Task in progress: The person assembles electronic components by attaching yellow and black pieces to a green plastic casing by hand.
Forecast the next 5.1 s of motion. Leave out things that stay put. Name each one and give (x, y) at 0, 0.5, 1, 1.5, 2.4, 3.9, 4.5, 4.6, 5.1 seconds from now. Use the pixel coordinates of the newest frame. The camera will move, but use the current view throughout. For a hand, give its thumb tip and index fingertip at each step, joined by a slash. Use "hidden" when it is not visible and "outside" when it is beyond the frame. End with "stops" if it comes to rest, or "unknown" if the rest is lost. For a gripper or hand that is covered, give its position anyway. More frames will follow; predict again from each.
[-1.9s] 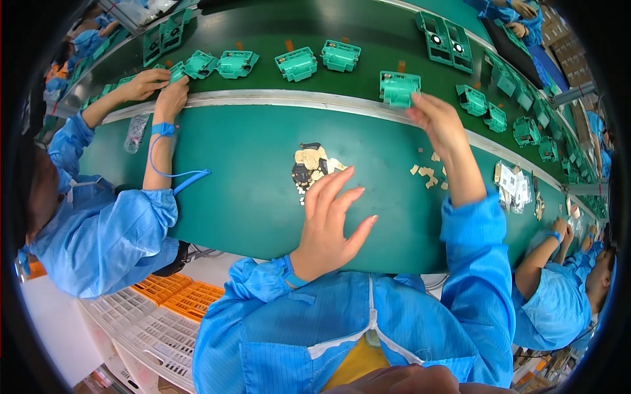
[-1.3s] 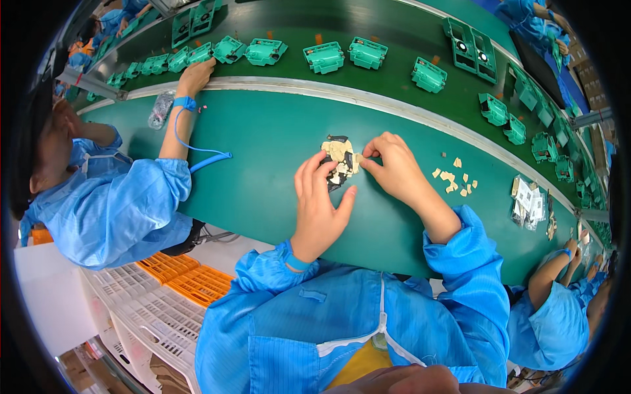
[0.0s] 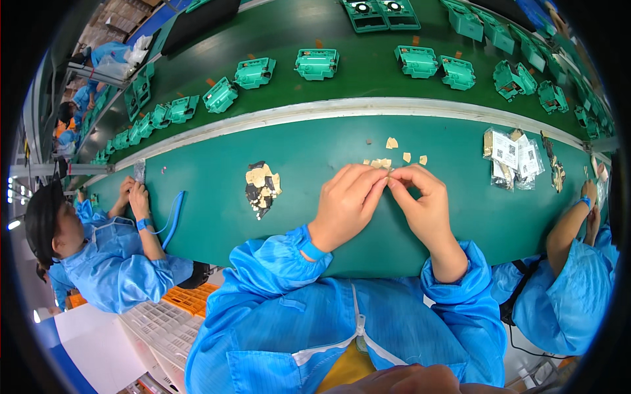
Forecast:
black adhesive piece with yellow backing: (389, 172) (381, 172) (385, 174) (397, 179) (398, 169) (403, 172) (405, 173) (404, 175) (412, 185)
left hand: (381, 182)/(383, 173) (376, 185)/(379, 178) (379, 186)/(382, 182) (377, 184)/(376, 179) (391, 180)/(391, 170) (394, 184)/(397, 179) (393, 172)/(392, 169) (394, 172)/(393, 167) (402, 182)/(404, 178)
right hand: (391, 181)/(391, 176) (394, 187)/(391, 181) (395, 187)/(394, 182) (408, 188)/(407, 188) (406, 177)/(406, 166) (425, 173)/(427, 166) (427, 158)/(432, 156) (427, 152)/(431, 154) (415, 165)/(416, 178)

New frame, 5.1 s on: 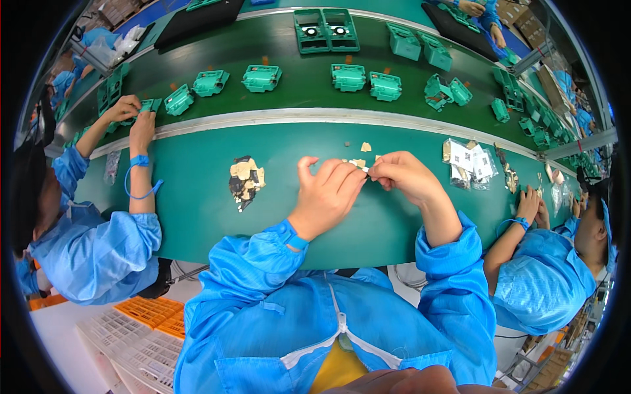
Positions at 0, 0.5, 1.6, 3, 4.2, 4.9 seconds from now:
green plastic casing: (446, 92) (444, 93) (334, 213) (327, 211) stops
black adhesive piece with yellow backing: (368, 174) hidden (373, 221) (362, 229) stops
left hand: (359, 181)/(361, 175) (356, 178)/(358, 168) (339, 246)/(352, 205) (337, 236)/(340, 199) stops
right hand: (371, 166)/(372, 178) (438, 88)/(470, 87) (368, 224)/(369, 224) (354, 236)/(364, 231) stops

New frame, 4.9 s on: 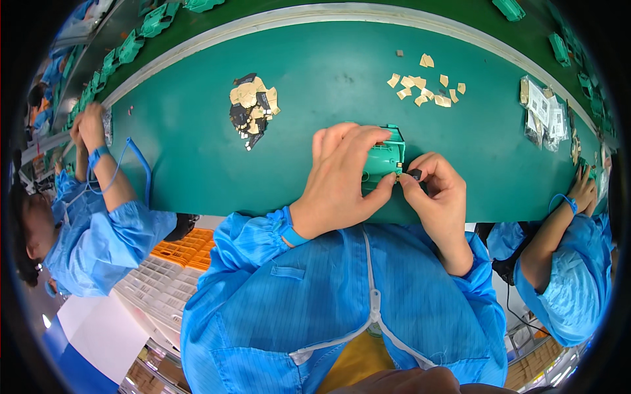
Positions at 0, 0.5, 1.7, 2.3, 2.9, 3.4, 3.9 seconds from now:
black adhesive piece with yellow backing: (413, 174) (410, 174) (406, 170) (398, 186) (387, 189) stops
left hand: (383, 178)/(389, 135) (379, 176)/(386, 136) (380, 186)/(385, 134) (381, 208)/(375, 138) (371, 198)/(370, 141) (369, 195)/(368, 144) (370, 202)/(370, 149)
right hand: (402, 179)/(417, 181) (400, 179)/(416, 182) (404, 173)/(414, 178) (393, 193)/(400, 197) stops

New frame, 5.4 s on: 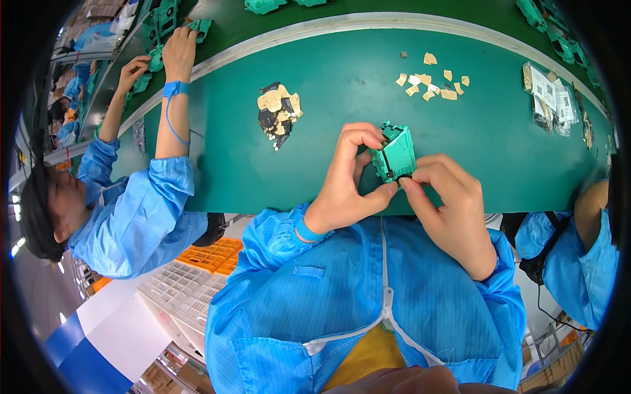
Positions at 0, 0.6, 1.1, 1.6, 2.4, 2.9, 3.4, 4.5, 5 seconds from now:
left hand: (389, 188)/(380, 145) (389, 185)/(378, 146) (403, 190)/(388, 136) (402, 184)/(390, 135) (399, 184)/(392, 138) (395, 186)/(391, 136) (386, 187)/(388, 140) (383, 191)/(387, 145) (387, 188)/(380, 147)
right hand: (408, 182)/(417, 180) (408, 183)/(417, 177) (414, 177)/(423, 169) (417, 182)/(437, 170) (421, 179)/(424, 173) (418, 180)/(423, 174) (411, 180)/(417, 173) stops

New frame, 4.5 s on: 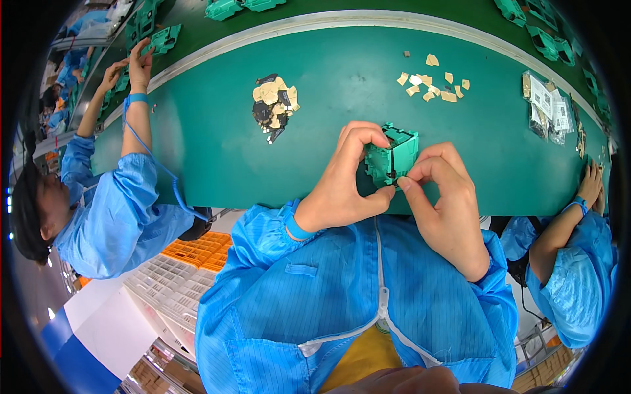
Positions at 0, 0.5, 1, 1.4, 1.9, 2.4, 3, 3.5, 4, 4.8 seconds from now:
green plastic casing: (391, 155) (391, 151) (389, 153) (391, 152) (393, 159) (393, 150) (379, 144) outside outside outside
black adhesive piece with yellow backing: (399, 180) (396, 180) (395, 181) (395, 181) (399, 183) (416, 161) hidden hidden hidden hidden
black adhesive piece with yellow backing: hidden hidden hidden hidden hidden hidden hidden hidden (301, 94) (317, 95)
left hand: (380, 190)/(386, 145) (384, 187)/(379, 147) (381, 187)/(376, 148) (381, 187)/(375, 151) (383, 191)/(376, 151) (399, 185)/(381, 121) (385, 179)/(395, 142) (326, 138)/(298, 108) (293, 123)/(277, 104) (308, 111)/(297, 99)
right hand: (407, 181)/(416, 180) (406, 181)/(415, 178) (404, 182)/(412, 179) (404, 183)/(413, 179) (404, 179)/(420, 158) (426, 138)/(418, 119) (406, 169)/(400, 118) outside (311, 97)/(310, 82) (322, 92)/(319, 89)

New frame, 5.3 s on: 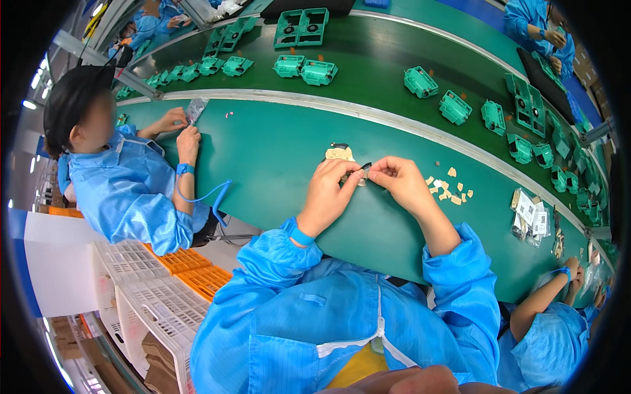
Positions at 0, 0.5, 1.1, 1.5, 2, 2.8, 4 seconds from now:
black adhesive piece with yellow backing: (366, 168) (421, 184) (453, 192) (451, 193) (452, 197) (460, 192) (460, 206)
left hand: (359, 175)/(357, 169) (409, 182)/(412, 175) (439, 194)/(448, 192) (442, 198)/(447, 193) (442, 202)/(448, 197) (445, 195)/(447, 188) (453, 211)/(453, 206)
right hand: (371, 175)/(370, 174) (432, 180)/(422, 174) (454, 198)/(449, 199) (452, 202)/(452, 196) (453, 206)/(454, 200) (467, 199)/(463, 195) (463, 213)/(465, 207)

